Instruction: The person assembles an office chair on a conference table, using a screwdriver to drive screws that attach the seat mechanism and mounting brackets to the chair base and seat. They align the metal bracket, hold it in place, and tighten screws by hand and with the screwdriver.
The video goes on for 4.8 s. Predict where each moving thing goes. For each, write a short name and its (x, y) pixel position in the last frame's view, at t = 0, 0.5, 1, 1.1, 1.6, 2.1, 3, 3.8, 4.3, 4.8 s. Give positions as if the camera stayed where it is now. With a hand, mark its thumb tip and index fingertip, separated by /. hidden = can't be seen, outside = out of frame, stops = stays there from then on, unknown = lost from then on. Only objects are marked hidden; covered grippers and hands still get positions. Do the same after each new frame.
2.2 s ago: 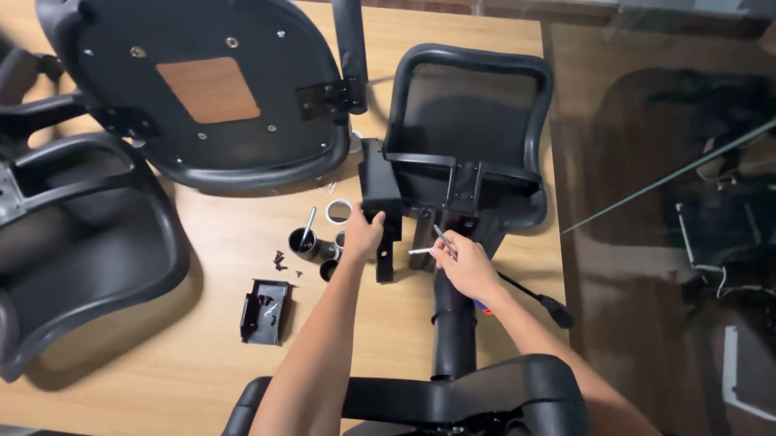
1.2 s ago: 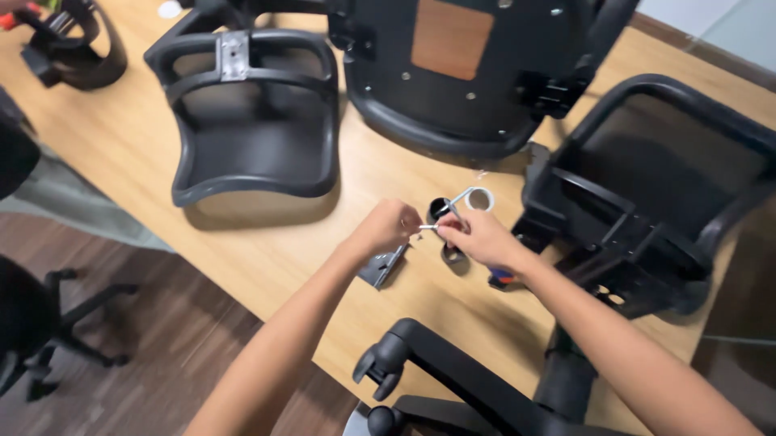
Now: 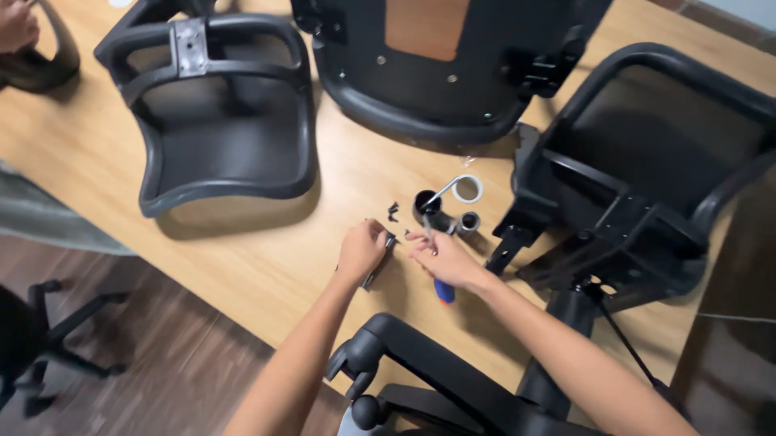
orange and blue screwdriver: (438, 265) (612, 189) (608, 208) (591, 210) (578, 212) (577, 219) (602, 200) (637, 194) (648, 171) (639, 203)
black mesh chair backrest: (649, 157) (649, 157) (649, 157) (649, 157) (645, 177) (654, 173) (707, 130) (731, 105) stops
left hand: (383, 232)/(382, 230) (623, 212)/(627, 179) (619, 215)/(615, 199) (605, 216)/(593, 208) (594, 220)/(584, 215) (592, 229)/(582, 224) (610, 206)/(615, 200) (647, 197)/(647, 191) (664, 173)/(665, 169) (655, 210)/(644, 203)
right hand: (414, 254)/(408, 239) (658, 136)/(618, 154) (698, 227)/(680, 229) (667, 251)/(656, 255) (631, 253)/(625, 253) (628, 240)/(613, 247) (636, 188)/(632, 196) (682, 176)/(685, 177) (685, 181)/(684, 173) (653, 218)/(637, 216)

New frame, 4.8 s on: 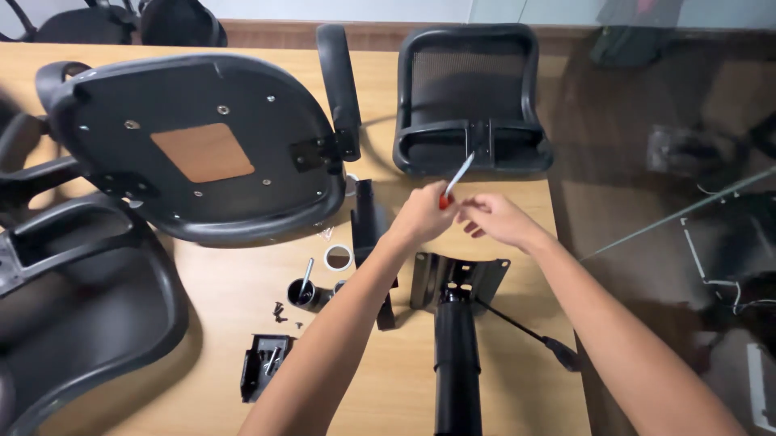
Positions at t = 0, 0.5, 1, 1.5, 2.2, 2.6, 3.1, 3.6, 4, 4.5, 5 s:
orange and blue screwdriver: (444, 201) (425, 239) (423, 251) (424, 250) (452, 198) (451, 192) (444, 196) (370, 225) (378, 228) (389, 233) (418, 189)
black L-shaped metal bracket: (370, 236) (370, 236) (370, 236) (370, 236) (370, 236) (370, 236) (370, 236) (389, 250) (391, 247) (416, 255) (425, 228)
five-leg wheeled chair base with seat mechanism: (457, 385) (457, 385) (452, 356) (460, 359) (479, 319) (482, 315) stops
left hand: (456, 202)/(448, 199) (448, 249)/(426, 240) (448, 254)/(426, 238) (452, 256)/(424, 240) (478, 206)/(450, 192) (476, 199)/(448, 185) (463, 196)/(451, 181) (380, 221)/(368, 220) (381, 230)/(365, 227) (398, 229)/(395, 234) (426, 203)/(416, 185)
right hand: (465, 206)/(458, 209) (474, 246)/(475, 247) (474, 254)/(476, 250) (479, 252)/(503, 243) (505, 205)/(530, 199) (502, 196)/(522, 194) (513, 201)/(524, 199) (513, 197)/(535, 182) (487, 204)/(490, 204) (419, 250)/(433, 242) (412, 234)/(430, 225)

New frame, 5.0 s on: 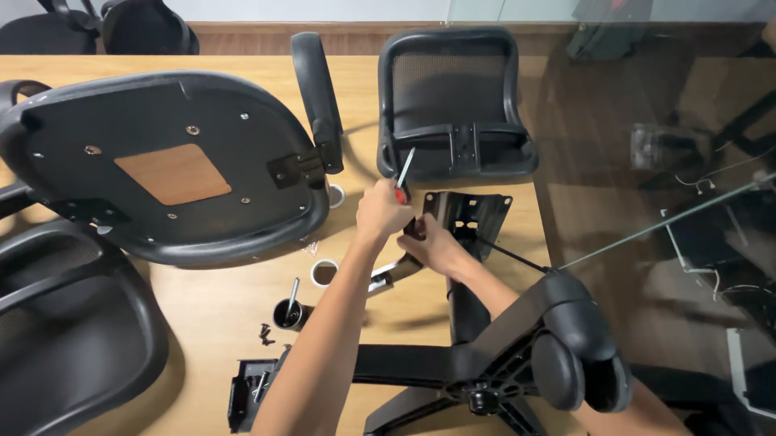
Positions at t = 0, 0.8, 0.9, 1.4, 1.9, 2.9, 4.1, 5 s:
orange and blue screwdriver: (399, 196) (443, 160) (446, 159) (440, 153) (414, 167) (400, 196) (412, 198) (466, 238)
black L-shaped metal bracket: (409, 236) (426, 204) (432, 194) (464, 148) (446, 153) (433, 162) (407, 169) (407, 169)
left hand: (409, 210)/(397, 192) (451, 180)/(444, 165) (455, 177)/(449, 160) (449, 161)/(451, 147) (415, 170)/(421, 163) (403, 195)/(408, 188) (432, 196)/(423, 197) (498, 239)/(480, 249)
right hand: (396, 243)/(414, 231) (426, 174)/(427, 166) (431, 171)/(429, 168) (510, 148)/(508, 149) (512, 159)/(516, 141) (499, 188)/(498, 183) (519, 203)/(512, 203) (541, 332)/(530, 293)

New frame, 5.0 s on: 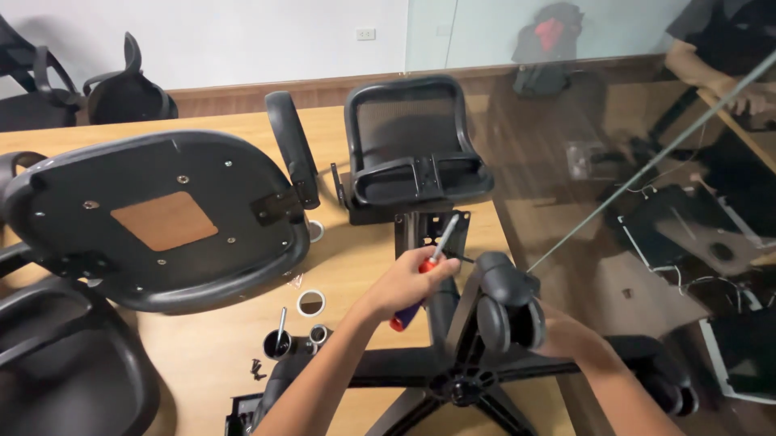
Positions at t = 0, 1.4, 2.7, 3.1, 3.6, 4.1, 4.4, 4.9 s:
orange and blue screwdriver: (427, 266) (412, 216) (403, 208) (404, 202) (402, 196) (388, 206) (393, 202) (391, 210)
five-leg wheeled chair base with seat mechanism: (451, 339) (444, 270) (442, 218) (444, 206) (437, 197) (431, 199) (430, 195) (424, 187)
left hand: (454, 264)/(441, 275) (445, 193)/(435, 210) (422, 212)/(408, 195) (424, 204)/(407, 197) (423, 198)/(402, 194) (414, 226)/(397, 195) (422, 219)/(395, 192) (408, 210)/(391, 190)
right hand: (507, 349)/(494, 313) (433, 211)/(441, 198) (420, 158)/(448, 169) (414, 152)/(441, 164) (395, 153)/(422, 160) (433, 154)/(433, 148) (447, 192)/(452, 168) (435, 203)/(440, 169)

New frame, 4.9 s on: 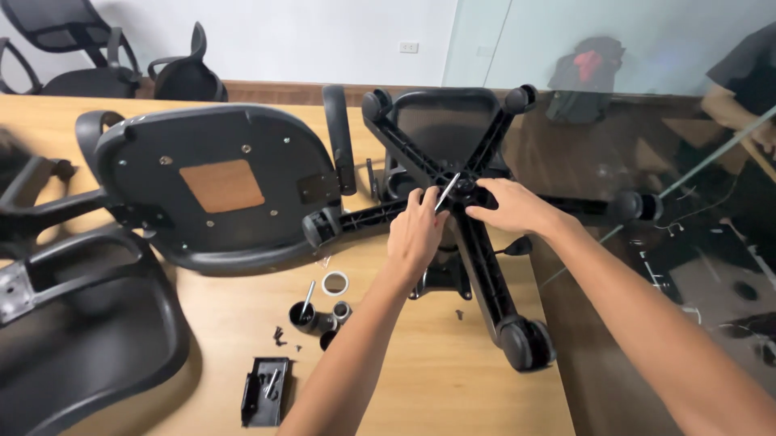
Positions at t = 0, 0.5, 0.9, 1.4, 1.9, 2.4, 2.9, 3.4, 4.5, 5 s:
orange and blue screwdriver: (432, 212) (381, 274) (282, 311) (237, 327) (166, 201) (113, 168) (119, 189) (112, 186) outside outside
five-leg wheeled chair base with seat mechanism: (462, 197) (450, 224) (455, 206) stops
black chair seat with armrests and wood patch: (222, 185) (222, 185) (222, 185) (222, 185) (226, 202) (243, 190) (252, 197) (240, 190) (81, 208) (64, 325)
left hand: (448, 214)/(434, 193) (387, 269)/(385, 246) (299, 307)/(300, 302) (252, 303)/(254, 322) (180, 186)/(150, 165) (161, 164)/(117, 142) (163, 174)/(132, 151) (139, 154)/(123, 143) outside outside
right hand: (473, 212)/(480, 181) (443, 222)/(445, 204) (369, 285)/(379, 277) (335, 321)/(341, 312) (292, 163)/(313, 152) (318, 145)/(330, 117) (334, 154)/(323, 133) (317, 139)/(309, 123) (243, 128)/(227, 125) (257, 234)/(238, 215)

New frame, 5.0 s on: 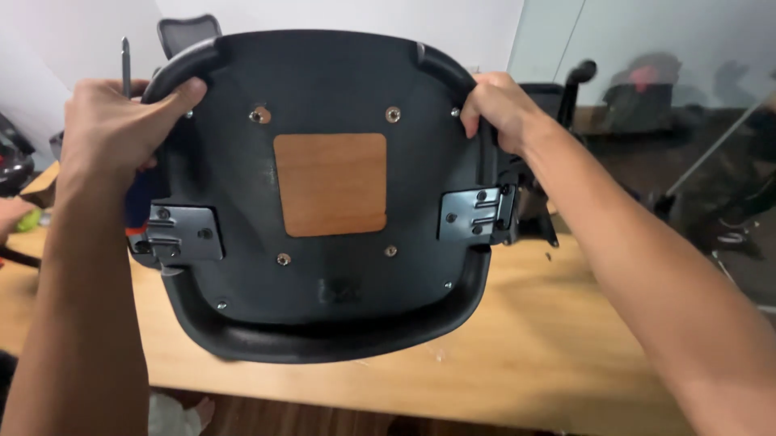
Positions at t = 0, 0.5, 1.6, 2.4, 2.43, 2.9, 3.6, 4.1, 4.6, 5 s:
orange and blue screwdriver: (132, 143) (166, 216) (381, 248) (371, 245) (370, 245) (370, 253) (358, 269) (490, 271) (541, 285) (571, 266)
black chair seat with armrests and wood patch: (331, 184) (382, 264) (520, 339) (483, 305) (482, 304) (480, 296) (479, 290) (487, 292) stops
left hand: (197, 90)/(173, 104) (244, 171)/(194, 213) (440, 249)/(385, 261) (413, 238)/(373, 253) (412, 239)/(372, 254) (401, 247)/(372, 261) (401, 251)/(381, 257) (525, 236)/(528, 255) (523, 237)/(553, 251) (550, 248)/(555, 263)
right hand: (471, 123)/(458, 110) (537, 191)/(537, 188) (650, 302)/(656, 296) (583, 273)/(585, 278) (581, 272)/(583, 276) (565, 267)/(560, 272) (574, 278)/(577, 261) (536, 291)/(525, 286) (563, 301)/(551, 295) (604, 266)/(600, 263)

